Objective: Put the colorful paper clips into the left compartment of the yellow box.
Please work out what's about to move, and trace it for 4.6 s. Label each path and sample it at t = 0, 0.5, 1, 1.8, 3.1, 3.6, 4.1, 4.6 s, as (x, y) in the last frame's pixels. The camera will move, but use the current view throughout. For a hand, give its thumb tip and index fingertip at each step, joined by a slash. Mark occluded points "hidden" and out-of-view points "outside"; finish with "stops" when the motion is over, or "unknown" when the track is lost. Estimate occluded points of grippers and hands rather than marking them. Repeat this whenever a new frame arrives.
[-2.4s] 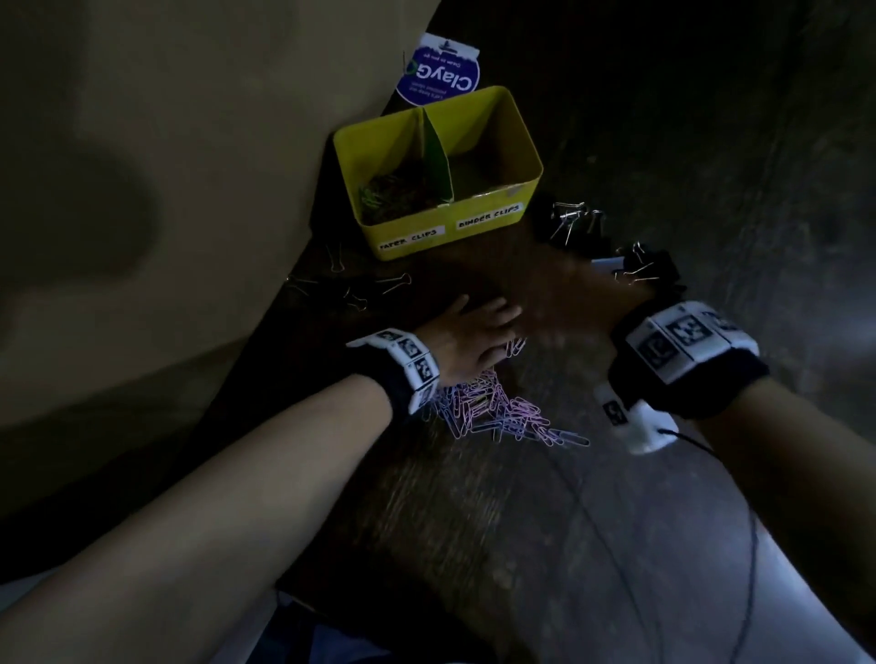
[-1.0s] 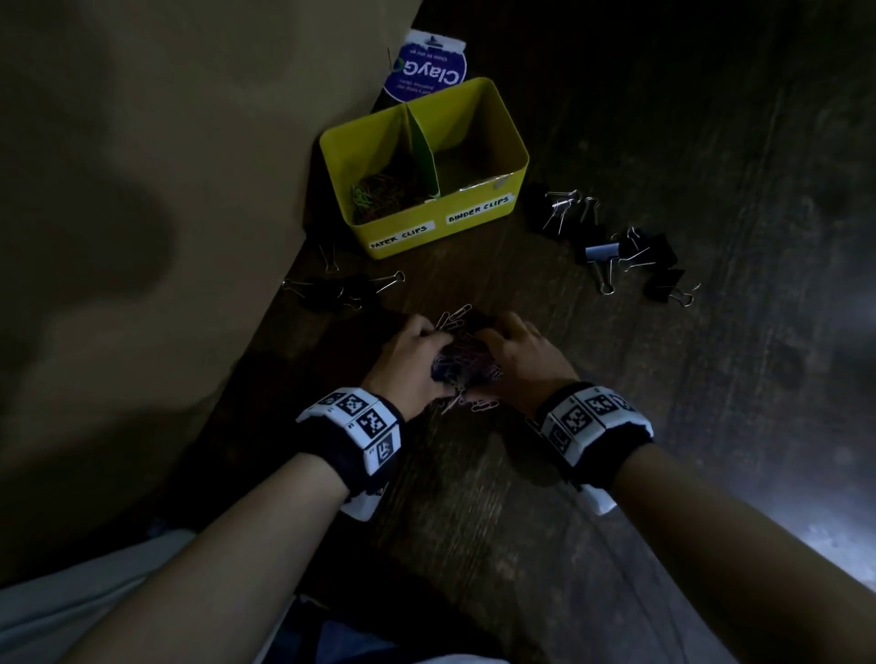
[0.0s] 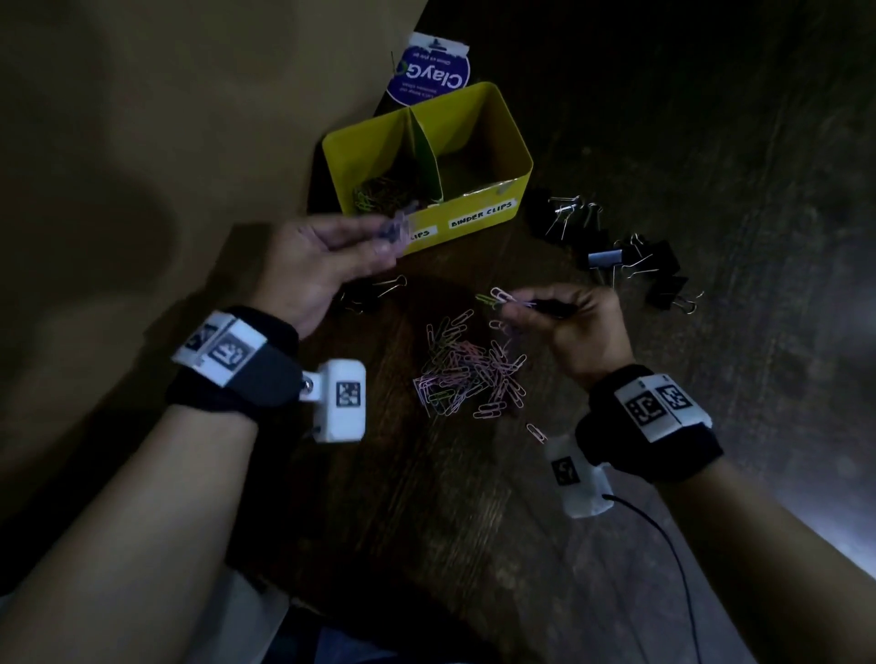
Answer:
bunch of colorful paper clips: (398, 227) (395, 200) hidden hidden hidden hidden hidden hidden
bunch of colorful paper clips: (501, 298) (453, 221) hidden hidden hidden hidden hidden hidden
bunch of colorful paper clips: hidden hidden hidden hidden hidden (453, 362) (435, 339) (389, 168)
left hand: (390, 251)/(394, 228) (402, 201)/(402, 195) (375, 241)/(377, 238) (462, 377)/(481, 344) (479, 398)/(475, 342) (452, 360)/(455, 341) (430, 341)/(433, 321) (390, 176)/(396, 166)
right hand: (506, 312)/(507, 299) (448, 227)/(451, 217) (374, 183)/(380, 164) (459, 271)/(458, 246) (478, 393)/(475, 340) (495, 372)/(489, 354) (498, 364)/(499, 348) (496, 316)/(499, 302)

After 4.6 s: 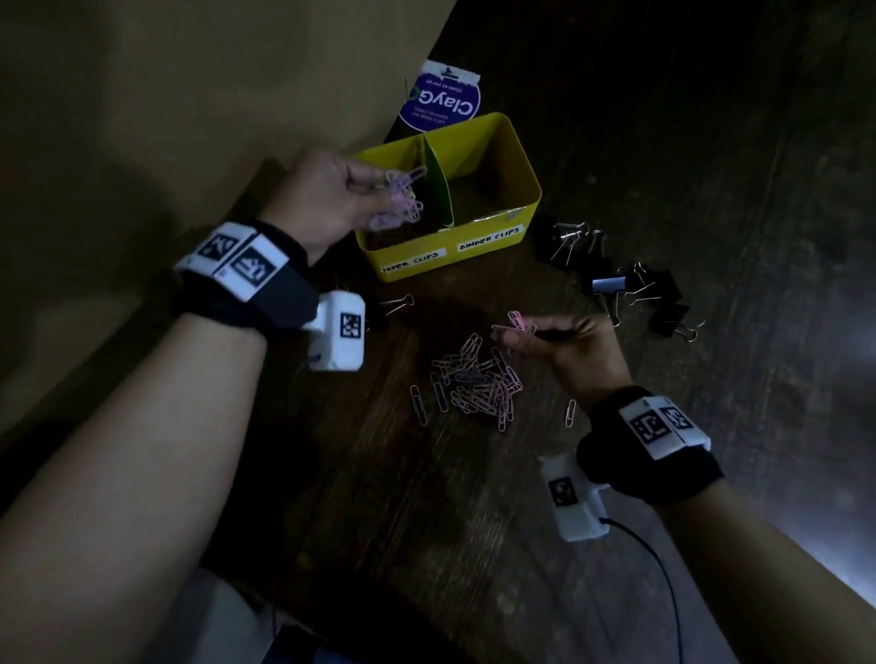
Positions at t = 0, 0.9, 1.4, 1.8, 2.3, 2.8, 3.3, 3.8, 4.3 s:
pile of colorful paper clips: (474, 383) (474, 383) (467, 374) (481, 375) (477, 402) (462, 390) (461, 389) (460, 389) (453, 387)
bunch of colorful paper clips: hidden hidden hidden hidden hidden hidden hidden (440, 386) (414, 234)
left hand: (405, 202)/(411, 192) (380, 279)/(393, 272) (559, 436)/(589, 419) (484, 418)/(508, 397) (471, 392)/(486, 362) (448, 421)/(447, 349) (449, 400)/(459, 371) (443, 388)/(448, 373) (414, 247)/(415, 236)
right hand: (504, 340)/(506, 326) (395, 188)/(395, 175) (412, 201)/(401, 175) (453, 220)/(442, 207) (500, 414)/(507, 391) (476, 421)/(489, 338) (463, 408)/(455, 374) (473, 401)/(470, 393) (476, 401)/(479, 396)

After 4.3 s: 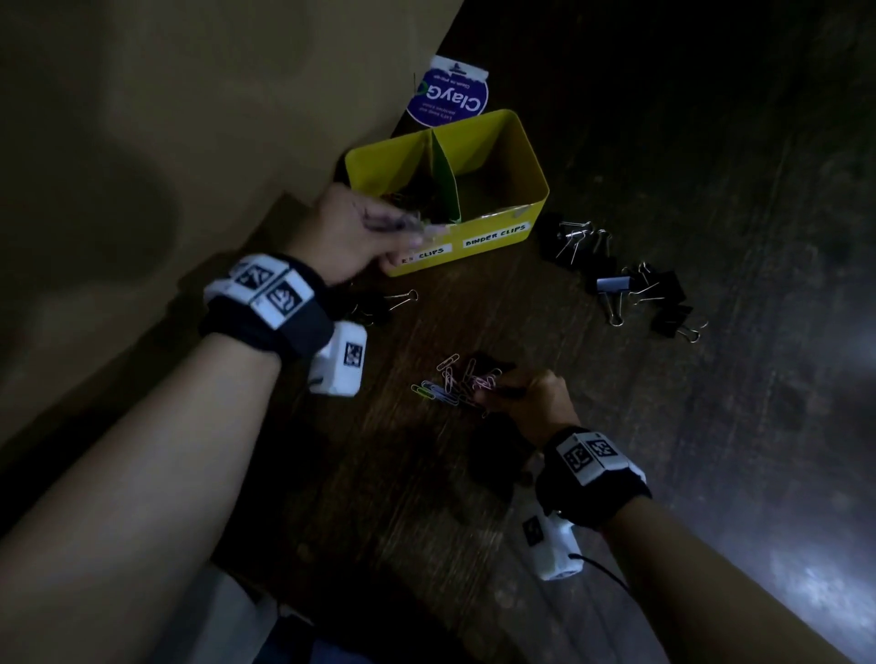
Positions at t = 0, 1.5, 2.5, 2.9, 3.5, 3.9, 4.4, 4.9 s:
small bunch of colorful paper clips: hidden hidden hidden hidden hidden hidden (420, 360) (409, 182)
left hand: (421, 242)/(422, 230) (451, 372)/(479, 339) (440, 414)/(448, 390) (435, 409)/(444, 387) (444, 424)/(447, 400) (434, 427)/(441, 399) (423, 371)/(430, 374) (407, 188)/(394, 201)
right hand: (479, 397)/(482, 393) (410, 201)/(400, 193) (460, 416)/(452, 398) (460, 415)/(450, 396) (464, 408)/(458, 392) (462, 413)/(457, 395) (457, 422)/(458, 397) (477, 338)/(472, 338)

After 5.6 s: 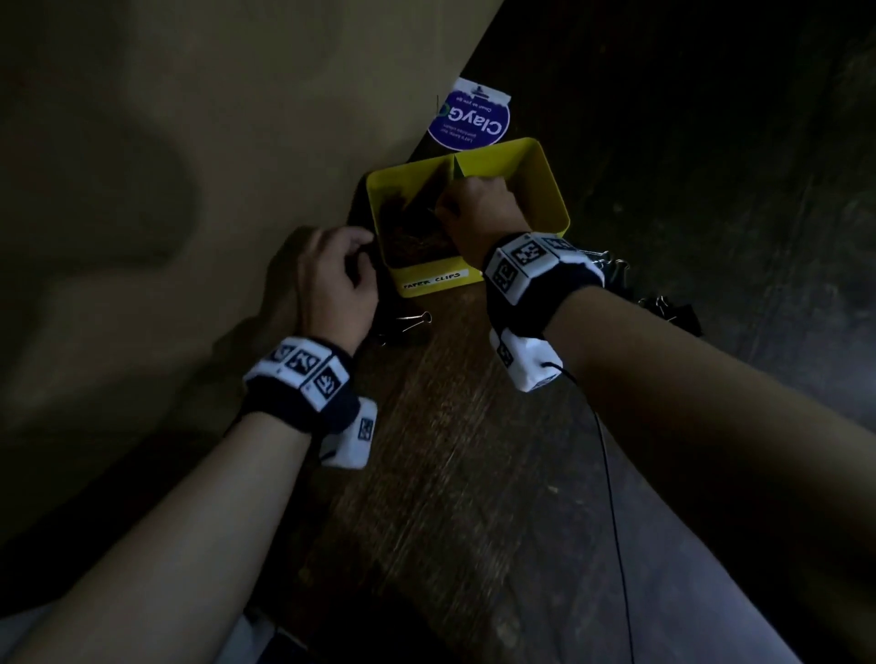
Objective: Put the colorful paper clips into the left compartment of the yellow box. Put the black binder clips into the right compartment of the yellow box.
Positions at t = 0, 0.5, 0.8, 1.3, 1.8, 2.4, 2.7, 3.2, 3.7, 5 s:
yellow divided box: (467, 218) (468, 217) (469, 222) (471, 238) stops
small bunch of black binder clips: (393, 324) (387, 326) (411, 355) (477, 402) (485, 402) (490, 399) (484, 405) (472, 410) (438, 367) (468, 292)
bunch of black binder clips: (646, 301) (646, 301) (646, 301) (646, 301) (615, 275) (680, 358) (589, 406) (526, 415) (520, 420) (490, 384)
left hand: (361, 254)/(370, 237) (400, 311)/(378, 280) (432, 349)/(408, 313) (506, 411)/(492, 360) (516, 421)/(509, 363) (515, 419)/(509, 363) (501, 426)/(504, 370) (481, 387)/(478, 352) (433, 352)/(436, 335) (473, 270)/(484, 253)
right hand: (444, 203)/(442, 201) (443, 262)/(445, 250) (460, 256)/(447, 255) (625, 248)/(654, 213) (550, 278)/(570, 232) (603, 347)/(616, 304) (521, 419)/(526, 366) (519, 425)/(534, 376) (544, 412)/(539, 399) (469, 411)/(491, 358)

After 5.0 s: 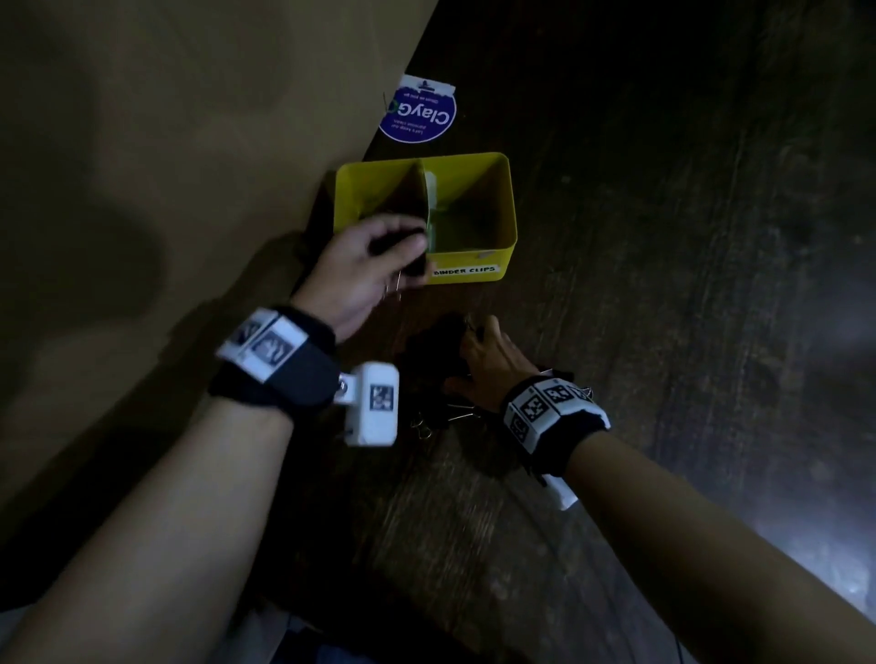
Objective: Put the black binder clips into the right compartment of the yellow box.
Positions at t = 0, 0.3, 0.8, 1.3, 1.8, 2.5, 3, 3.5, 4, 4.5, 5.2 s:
small bunch of black binder clips: (405, 257) (488, 192) hidden hidden hidden hidden hidden hidden hidden hidden hidden
bunch of black binder clips: (463, 359) (462, 354) (496, 335) (464, 210) (466, 229) stops
handful of black binder clips: (431, 413) (431, 413) (431, 413) (431, 413) (443, 415) (453, 401) (471, 425) (508, 421) (445, 402) (485, 196) hidden
handful of black binder clips: hidden hidden hidden (544, 385) (544, 385) (544, 384) (562, 386) (571, 372) (582, 366) (580, 345) (454, 186)
left hand: (419, 243)/(427, 227) (498, 194)/(504, 180) (485, 217)/(499, 209) (447, 317)/(456, 305) (455, 440)/(460, 409) (461, 425)/(464, 401) (483, 430)/(482, 418) (534, 429)/(510, 412) (475, 394)/(469, 388) (489, 198)/(476, 179) (446, 284)/(443, 285)
right hand: (443, 385)/(460, 334) (448, 396)/(446, 343) (474, 344)/(473, 319) (457, 220)/(459, 206) (523, 318)/(510, 290) (537, 398)/(549, 368) (556, 374)/(566, 355) (565, 362)/(576, 354) (571, 356)/(581, 354) (570, 327)/(571, 306) (445, 185)/(443, 167)

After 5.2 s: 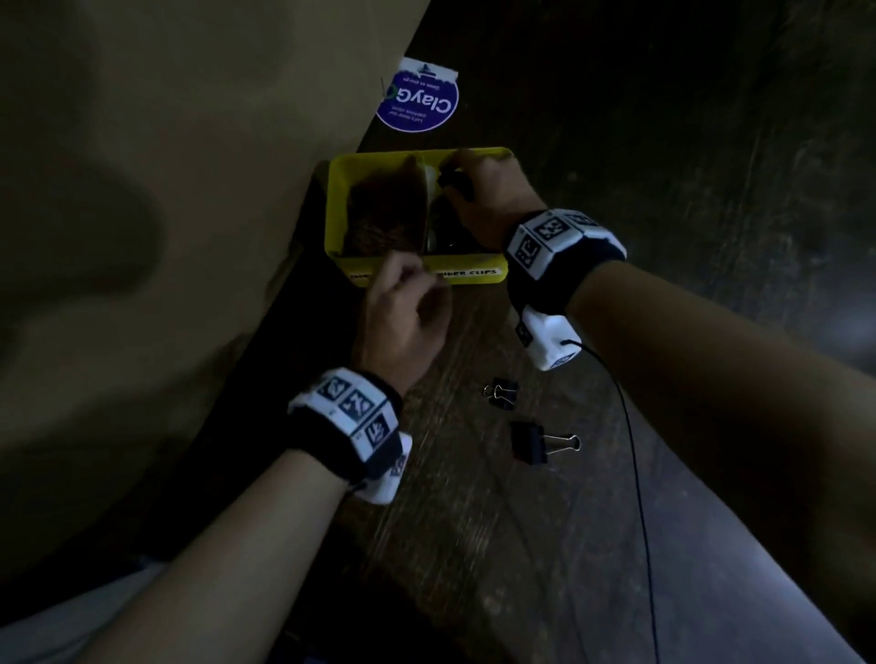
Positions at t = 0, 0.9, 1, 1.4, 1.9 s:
small black binder clip: (502, 393) (485, 362) (472, 305) (474, 236) hidden
black binder clip: (534, 442) (531, 459) (531, 455) (551, 342) hidden
left hand: (445, 290)/(442, 291) (495, 358)/(496, 341) (485, 304)/(484, 286) (478, 228)/(480, 212) (436, 288)/(442, 276)
right hand: (447, 183)/(445, 162) (522, 483)/(515, 447) (523, 478)/(518, 443) (527, 357)/(531, 332) (462, 188)/(481, 132)

